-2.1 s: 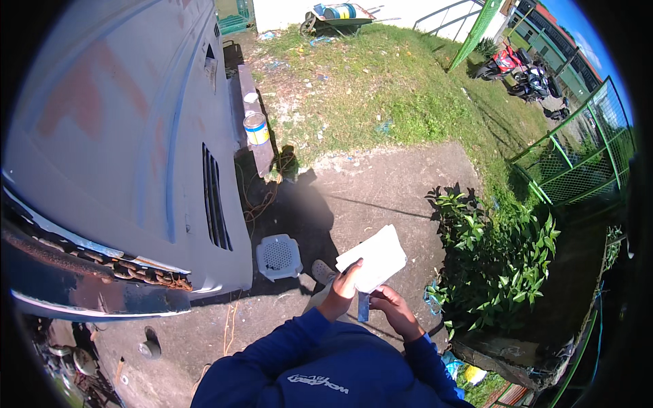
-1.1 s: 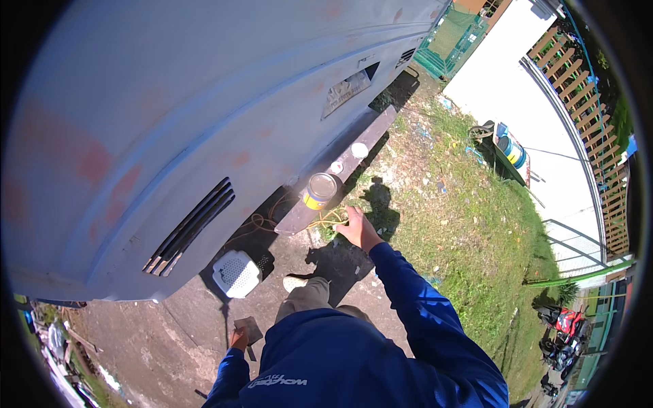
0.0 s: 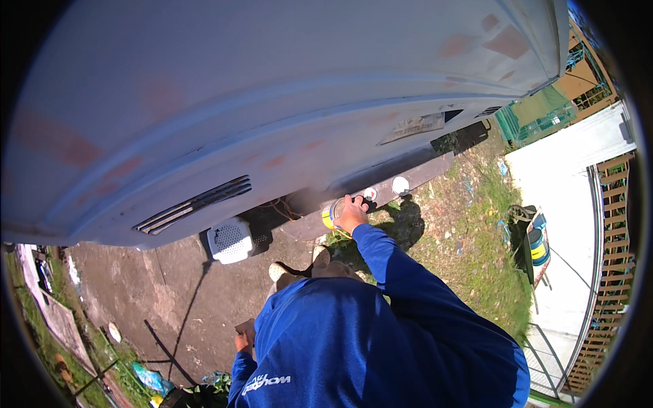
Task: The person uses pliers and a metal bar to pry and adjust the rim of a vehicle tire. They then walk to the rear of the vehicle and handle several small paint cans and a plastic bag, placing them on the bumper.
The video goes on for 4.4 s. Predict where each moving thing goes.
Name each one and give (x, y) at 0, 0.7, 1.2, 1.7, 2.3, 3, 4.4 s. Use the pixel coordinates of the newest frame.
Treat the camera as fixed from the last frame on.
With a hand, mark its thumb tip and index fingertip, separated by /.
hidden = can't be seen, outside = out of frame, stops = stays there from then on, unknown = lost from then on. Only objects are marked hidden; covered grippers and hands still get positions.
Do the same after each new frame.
metal putty spreaders (wide plate and narrow blade): (246, 331) (228, 333) (240, 337) (243, 340) (240, 329) (298, 338) (295, 347)
left hand: (245, 329)/(245, 332) (224, 329)/(225, 336) (236, 335)/(239, 342) (238, 336)/(241, 342) (235, 325)/(237, 331) (293, 336)/(296, 339) (290, 349)/(294, 352)
right hand: (335, 224)/(349, 196) (337, 225)/(345, 192) (333, 205)/(353, 187) (340, 211)/(343, 187) (350, 224)/(339, 192) (353, 219)/(333, 197) (344, 225)/(335, 194)

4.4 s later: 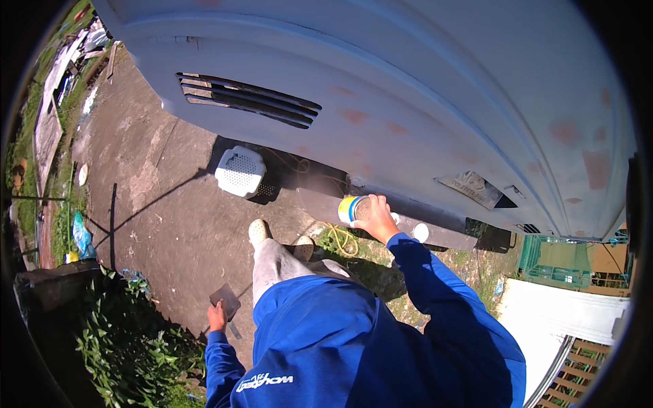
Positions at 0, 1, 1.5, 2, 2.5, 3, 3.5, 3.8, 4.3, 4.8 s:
metal putty spreaders (wide plate and narrow blade): (225, 302) (236, 251) (243, 252) (242, 271) (230, 303) (219, 300) (244, 305) (278, 291) (356, 266) (384, 220)
round metal paint can lid: (362, 209) (363, 213) (364, 213) (376, 221) (391, 258) (421, 276) (436, 232) (441, 230) stops
small cup of red paste: (394, 219) (394, 219) (394, 219) (394, 219) (394, 219) (394, 219) (394, 219) (394, 219) (397, 221) (432, 294)
left hand: (220, 301)/(221, 306) (231, 253)/(230, 254) (238, 256)/(236, 257) (238, 274)/(234, 279) (226, 304)/(223, 306) (217, 301)/(212, 303) (243, 311)/(239, 309) (279, 298)/(277, 296) (350, 273)/(352, 271) (378, 227)/(379, 225)
right hand: (357, 226)/(370, 193) (363, 232)/(365, 198) (363, 230)/(366, 199) (364, 229)/(382, 210) (412, 255)/(394, 241) (436, 279)/(424, 266) (450, 241)/(438, 239) (424, 251)/(424, 251) (390, 227)/(398, 214) (423, 298)/(431, 290)

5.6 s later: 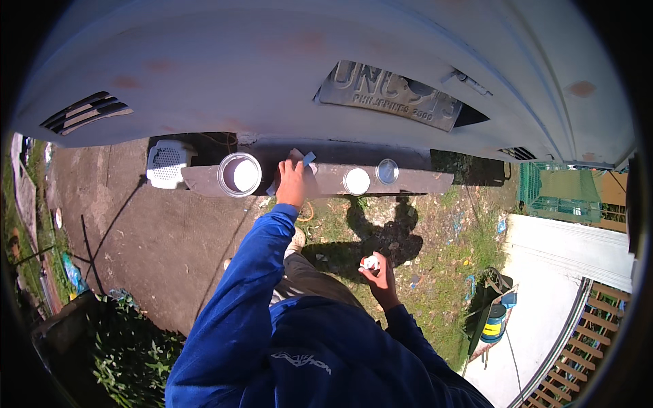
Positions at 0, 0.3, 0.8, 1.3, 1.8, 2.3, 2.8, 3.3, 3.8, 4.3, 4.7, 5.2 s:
metal putty spreaders (wide plate and narrow blade): (301, 168) (292, 179) stops
small cup of red paste: (370, 264) (337, 260) (184, 328) (118, 351) (109, 354) (136, 364) (142, 380) (128, 362) (137, 349) (151, 373) (124, 371) (124, 340)
long strip of white masking tape: hidden hidden (197, 313) (128, 335) (117, 337) (138, 362) (142, 369) (153, 353) (115, 397) (119, 377) (164, 332) outside
left hand: (301, 174)/(301, 161) (313, 240)/(318, 231) (185, 315)/(194, 293) (131, 342)/(125, 313) (122, 344)/(116, 317) (149, 363)/(151, 340) (143, 371)/(155, 352) (127, 357)/(135, 331) (138, 335)/(140, 319) (168, 373)/(162, 349) (134, 371)/(128, 343) (127, 333)/(125, 311)
right hand: (360, 269)/(373, 253) (329, 271)/(342, 246) (203, 330)/(189, 305) (143, 353)/(129, 342) (126, 349)/(116, 347) (144, 368)/(145, 364) (143, 367)/(145, 369) (163, 346)/(165, 349) (125, 405)/(121, 404) (101, 367)/(86, 353) (144, 334)/(138, 315) unknown

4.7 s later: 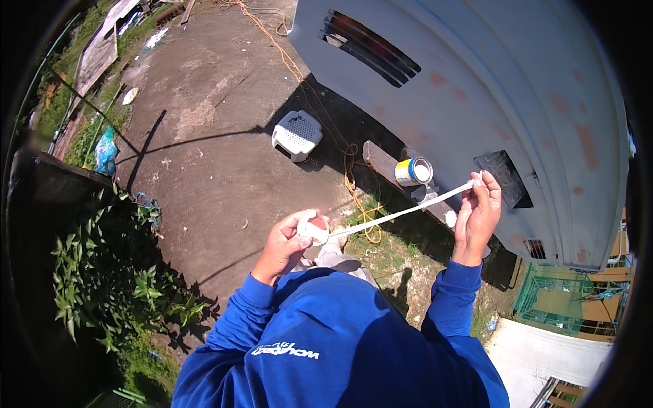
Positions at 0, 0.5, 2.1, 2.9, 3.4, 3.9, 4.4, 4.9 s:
small cup of red paste: (314, 228) (320, 204) (216, 230) (166, 288) (112, 302) (89, 296) (64, 260) (76, 220)
long strip of white masking tape: (400, 213) (415, 238) (324, 199) (190, 182) (65, 244) (47, 256) hidden hidden
short strip of white masking tape: hidden hidden (214, 227) hidden hidden (88, 296) (60, 260) (71, 218)
left hand: (309, 240)/(317, 211) (317, 203)/(320, 188) (210, 233)/(214, 220) (158, 288)/(159, 282) (108, 301)/(110, 297) (86, 299)/(88, 290) (62, 260)/(66, 250) (74, 219)/(79, 212)
right hand: (478, 182)/(482, 173) (512, 253)/(526, 245) (368, 185)/(362, 180) (162, 183)/(162, 183) (54, 244)/(54, 242) (48, 251)/(47, 252) (59, 258)/(55, 253) (70, 218)/(68, 210)

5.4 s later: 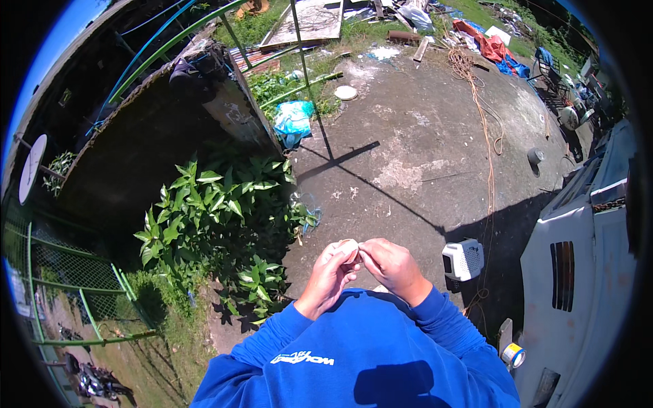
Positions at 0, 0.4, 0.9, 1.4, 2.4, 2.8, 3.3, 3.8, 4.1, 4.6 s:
small cup of red paste: (347, 251) (357, 259) (354, 259) (346, 262) (337, 271) (345, 272) (359, 284) (360, 275) (310, 240) (295, 261)
short strip of white masking tape: (349, 249) (359, 256) (356, 256) (348, 258) (337, 271) (350, 274) (367, 272) (379, 261) (413, 280) hidden
left hand: (347, 247)/(352, 244) (358, 255)/(360, 251) (356, 255)/(360, 252) (344, 254)/(351, 255) (339, 275)/(345, 255) (346, 277)/(351, 254) (358, 289)/(366, 273) (359, 280)/(364, 264) (312, 242)/(315, 234) (293, 261)/(298, 253)
right hand: (365, 256)/(363, 247) (376, 262)/(375, 256) (372, 263)/(373, 256) (362, 268)/(360, 259) (372, 272)/(367, 271) (360, 280)/(362, 278) (373, 271)/(373, 275) (394, 250)/(399, 252) (424, 263)/(429, 253) (357, 242)/(357, 239)

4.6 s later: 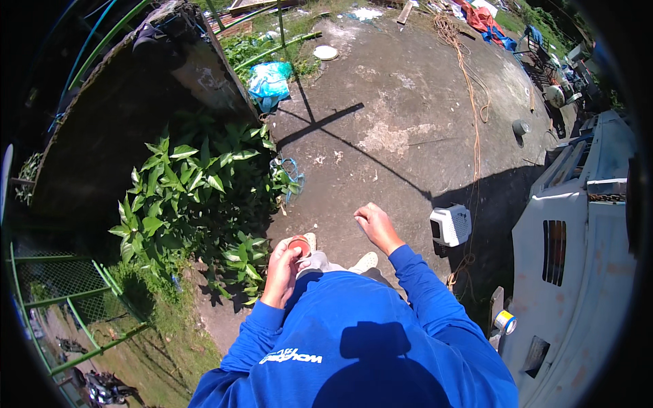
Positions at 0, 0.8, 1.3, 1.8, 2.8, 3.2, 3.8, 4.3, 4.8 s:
small cup of red paste: (298, 248) (292, 230) (409, 302) (469, 381) (493, 357) (504, 358) (518, 364) (528, 368) (525, 367)
left hand: (296, 249)/(299, 239) (291, 232)/(297, 222) (403, 303)/(418, 291) (464, 363)/(465, 359) (483, 351)/(481, 347) (495, 363)/(504, 353) (515, 369)/(520, 358) (528, 366)/(528, 362) (519, 372)/(527, 360)
right hand: (360, 219)/(360, 216) (331, 245)/(330, 232) (397, 320)/(416, 305) (464, 381)/(475, 381) (491, 357)/(496, 356) (501, 363)/(509, 355) (522, 371)/(529, 363) (528, 374)/(531, 372) (523, 375)/(527, 373)

